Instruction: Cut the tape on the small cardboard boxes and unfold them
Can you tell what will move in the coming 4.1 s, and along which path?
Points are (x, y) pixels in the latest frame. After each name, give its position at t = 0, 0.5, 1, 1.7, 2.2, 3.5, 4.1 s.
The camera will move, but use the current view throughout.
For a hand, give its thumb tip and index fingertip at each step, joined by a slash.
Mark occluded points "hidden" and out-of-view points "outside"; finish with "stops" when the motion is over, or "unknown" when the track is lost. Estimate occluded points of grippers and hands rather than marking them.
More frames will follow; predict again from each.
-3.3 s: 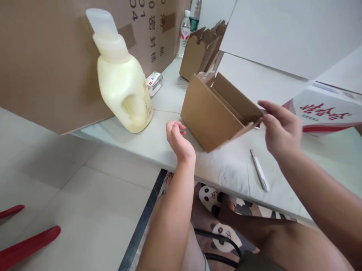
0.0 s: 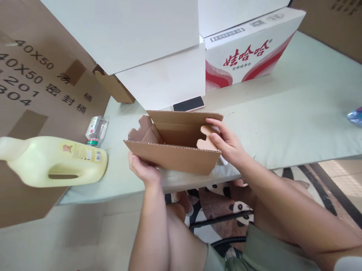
right hand: (210, 135)/(204, 120) (210, 136)/(213, 113) (208, 139)/(206, 120) (208, 138)/(197, 130) (208, 138)/(197, 130) (208, 139)/(199, 136) (208, 139)/(200, 139)

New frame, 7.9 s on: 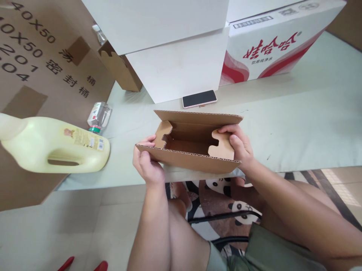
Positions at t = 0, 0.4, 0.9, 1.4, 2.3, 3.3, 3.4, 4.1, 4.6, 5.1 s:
small brown taped cardboard box: (191, 142) (191, 143) (191, 143) (191, 143) (190, 142) (192, 148) (181, 145) (193, 115) (198, 118) (197, 119)
left hand: (144, 151)/(154, 148) (144, 151)/(155, 148) (144, 151)/(155, 148) (144, 151)/(155, 148) (142, 148)/(154, 145) (150, 143)/(156, 133) (140, 141)/(144, 132) (172, 126)/(180, 122) (179, 125)/(186, 126) (176, 126)/(184, 126)
right hand: (230, 135)/(218, 134) (230, 135)/(218, 134) (230, 135)/(218, 135) (230, 135)/(218, 135) (230, 136)/(242, 115) (230, 155)/(224, 140) (238, 146)/(238, 127) (229, 151)/(226, 121) (225, 152)/(226, 117) (223, 152)/(222, 118)

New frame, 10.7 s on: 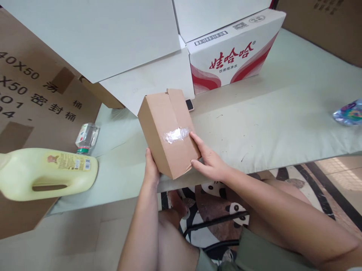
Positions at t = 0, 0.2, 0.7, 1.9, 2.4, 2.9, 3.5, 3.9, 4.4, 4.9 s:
small brown taped cardboard box: (169, 133) (169, 133) (168, 133) (169, 134) (158, 127) (160, 128) (166, 129) (169, 132) (169, 131) (177, 131)
left hand: (147, 147)/(162, 143) (147, 146)/(161, 144) (147, 147)/(161, 143) (147, 147)/(162, 144) (154, 148)/(160, 147) unknown
right hand: (190, 163)/(188, 132) (190, 162)/(188, 132) (190, 162)/(188, 132) (190, 163)/(190, 132) (190, 164)/(182, 138) (192, 155)/(183, 139) (192, 154)/(185, 137) (194, 149)/(193, 132) (195, 153)/(193, 132) (197, 155)/(189, 137)

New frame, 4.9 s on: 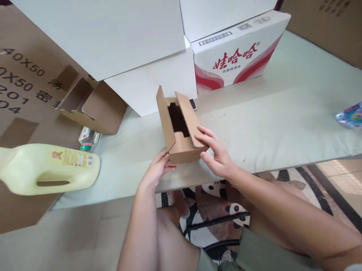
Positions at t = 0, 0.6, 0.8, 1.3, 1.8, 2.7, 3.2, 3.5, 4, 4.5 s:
small brown taped cardboard box: (181, 129) (174, 135) (173, 138) (165, 140) (178, 142) (180, 146) stops
left hand: (172, 155)/(174, 151) (173, 155)/(168, 140) (176, 156)/(170, 143) (165, 166)/(158, 152) (161, 170)/(167, 164) (180, 145)/(181, 136) (178, 146)/(180, 136) (174, 152)/(180, 137) stops
right hand: (200, 153)/(193, 136) (193, 159)/(184, 153) (193, 159)/(184, 154) (189, 159)/(184, 138) (196, 168)/(183, 154) (204, 146)/(200, 143) (205, 146)/(200, 139) (207, 144)/(197, 139) stops

